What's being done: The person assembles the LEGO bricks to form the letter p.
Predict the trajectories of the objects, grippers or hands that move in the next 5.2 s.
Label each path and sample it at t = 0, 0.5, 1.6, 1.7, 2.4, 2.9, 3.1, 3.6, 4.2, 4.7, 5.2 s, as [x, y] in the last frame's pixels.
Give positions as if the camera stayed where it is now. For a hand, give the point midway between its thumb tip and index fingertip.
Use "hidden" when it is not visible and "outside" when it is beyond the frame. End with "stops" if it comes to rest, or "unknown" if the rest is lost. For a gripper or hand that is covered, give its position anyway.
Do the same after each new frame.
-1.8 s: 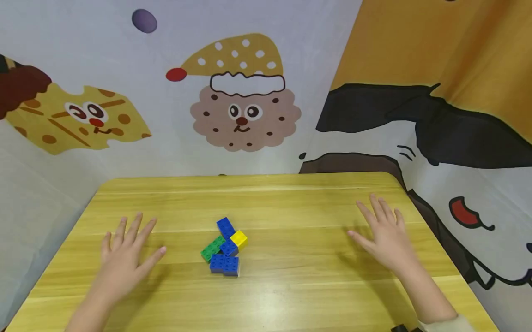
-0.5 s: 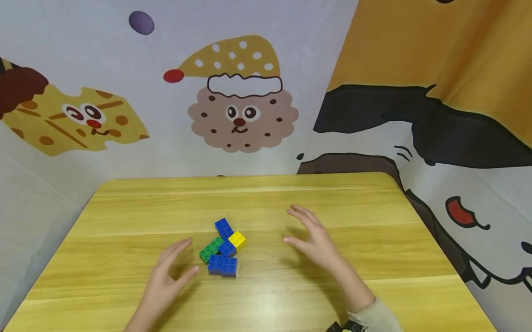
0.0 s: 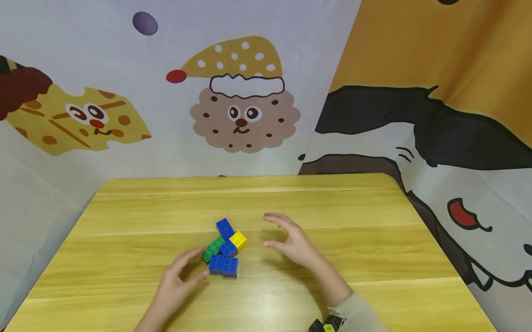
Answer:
yellow square brick: [239, 240] [239, 240] [239, 240] [239, 241] [242, 241] [255, 240] [260, 240] [270, 244] [280, 249] stops
blue square brick: [217, 265] [217, 265] [217, 265] [217, 264] [215, 265] [213, 262] [213, 260] [228, 259] [248, 252] [260, 250] [268, 246]
left hand: [207, 262] [212, 265] [214, 265] [214, 266] [213, 266] [209, 264] [210, 262] [224, 261] [246, 255] [259, 252] [267, 247]
right hand: [264, 231] [251, 235] [241, 241] [240, 241] [245, 240] [257, 238] [263, 239] [273, 244] [284, 250] stops

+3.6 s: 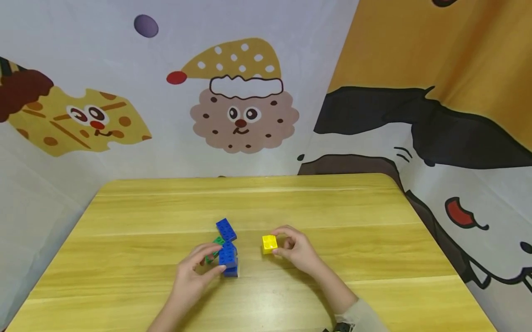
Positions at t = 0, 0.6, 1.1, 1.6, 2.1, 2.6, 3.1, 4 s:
yellow square brick: [269, 243] [280, 248] [283, 248] [283, 249] [285, 251] [283, 256] stops
blue square brick: [228, 258] [248, 251] [259, 249] [268, 245] [278, 241] [284, 242] stops
left hand: [224, 260] [246, 254] [258, 251] [267, 246] [277, 242] [283, 242] stops
right hand: [273, 244] [283, 249] stops

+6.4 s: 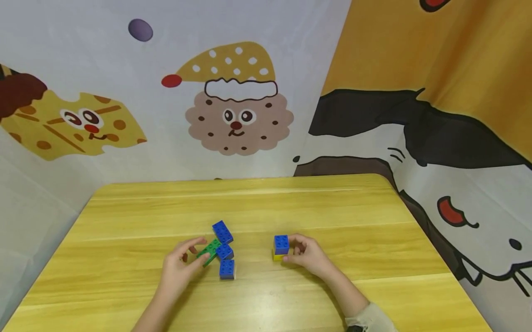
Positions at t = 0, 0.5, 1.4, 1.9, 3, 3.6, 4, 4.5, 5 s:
green long brick: [209, 251] [209, 251] [209, 251] [207, 250] [205, 246] [218, 240] [229, 239] [244, 237] [257, 234]
left hand: [208, 249] [205, 255] [206, 260] [204, 258] [199, 253] [211, 247] [223, 245] [237, 244] [251, 240]

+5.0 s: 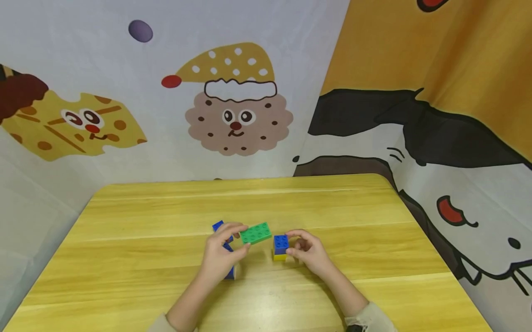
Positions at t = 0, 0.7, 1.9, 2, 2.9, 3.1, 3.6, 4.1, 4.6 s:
green long brick: [256, 233] [271, 231] [289, 238] stops
left hand: [250, 239] [266, 236] [284, 240] [284, 240] [285, 242] [285, 242] [282, 240] [264, 244] [242, 246]

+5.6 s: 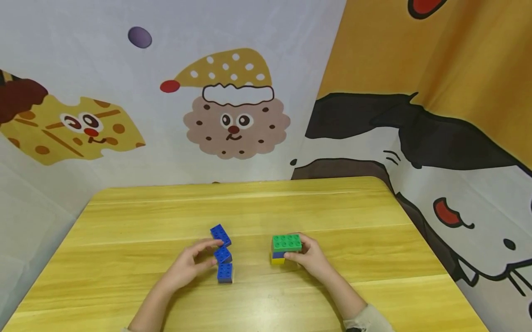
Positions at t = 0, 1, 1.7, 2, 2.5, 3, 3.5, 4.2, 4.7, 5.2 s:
blue square brick: [223, 255] [224, 256] [225, 255] [224, 252] [226, 244] [234, 242] [244, 238] [263, 233] [272, 233] [277, 234]
left hand: [220, 253] [223, 254] [222, 255] [223, 252] [224, 244] [231, 242] [242, 237] [262, 231] [271, 231] [276, 233]

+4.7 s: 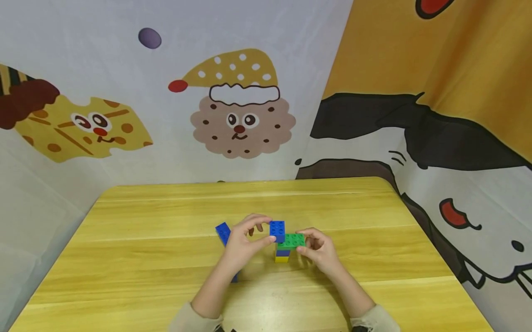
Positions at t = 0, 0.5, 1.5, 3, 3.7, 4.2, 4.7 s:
left hand: [276, 230] [281, 232] [285, 234] [286, 236] [276, 241] [257, 248] [241, 261]

